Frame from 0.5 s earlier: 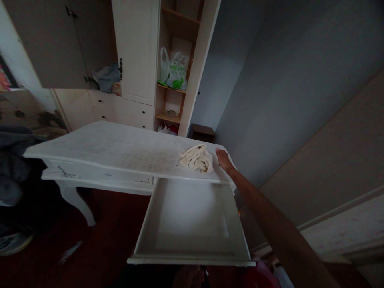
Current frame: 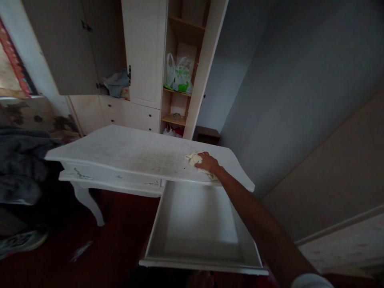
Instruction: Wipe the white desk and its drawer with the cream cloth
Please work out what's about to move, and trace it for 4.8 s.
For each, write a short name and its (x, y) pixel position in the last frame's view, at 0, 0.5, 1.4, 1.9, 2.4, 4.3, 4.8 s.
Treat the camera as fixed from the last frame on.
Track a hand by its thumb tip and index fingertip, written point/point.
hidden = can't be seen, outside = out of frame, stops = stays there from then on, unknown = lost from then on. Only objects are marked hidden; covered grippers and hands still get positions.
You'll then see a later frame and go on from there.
cream cloth: (198, 162) (186, 202) (189, 195) (169, 198) (167, 210) hidden (177, 210)
right hand: (193, 167)/(197, 155) (195, 214)/(189, 198) (198, 182)/(207, 183) (170, 184)/(176, 178) (165, 213)/(162, 192) unknown

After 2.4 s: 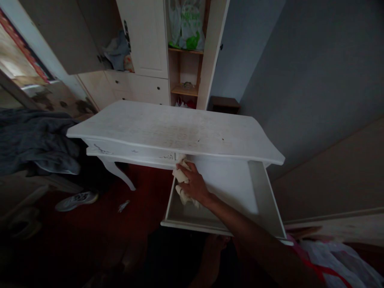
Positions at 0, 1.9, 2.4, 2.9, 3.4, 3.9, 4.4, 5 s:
cream cloth: (183, 181) hidden (194, 181) (195, 198) (190, 209) (227, 213) (242, 212) (229, 183)
white desk drawer: (223, 197) hidden (221, 198) (222, 196) (223, 195) (222, 193) (218, 193) (214, 193)

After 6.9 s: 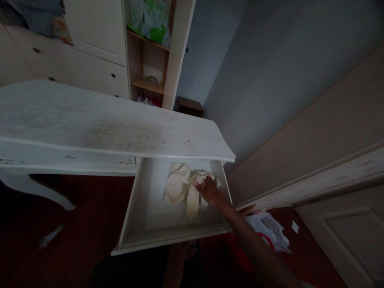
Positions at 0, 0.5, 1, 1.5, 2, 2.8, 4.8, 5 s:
cream cloth: (188, 188) (178, 188) (167, 189) (151, 200) (153, 209) (182, 210) (156, 205) (150, 185)
white desk drawer: (177, 202) (178, 203) (180, 203) (185, 200) (186, 199) (185, 197) (190, 201) (190, 201)

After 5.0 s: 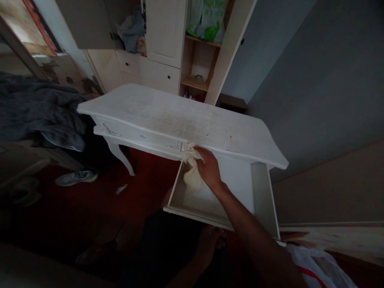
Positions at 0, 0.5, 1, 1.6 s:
cream cloth: (192, 167) (177, 194) (243, 216) (254, 198)
white desk drawer: (224, 194) (221, 190) (218, 187) (208, 189)
right hand: (198, 159)/(191, 148) (176, 202)/(163, 200) (237, 233)/(223, 225) (259, 190)/(244, 184)

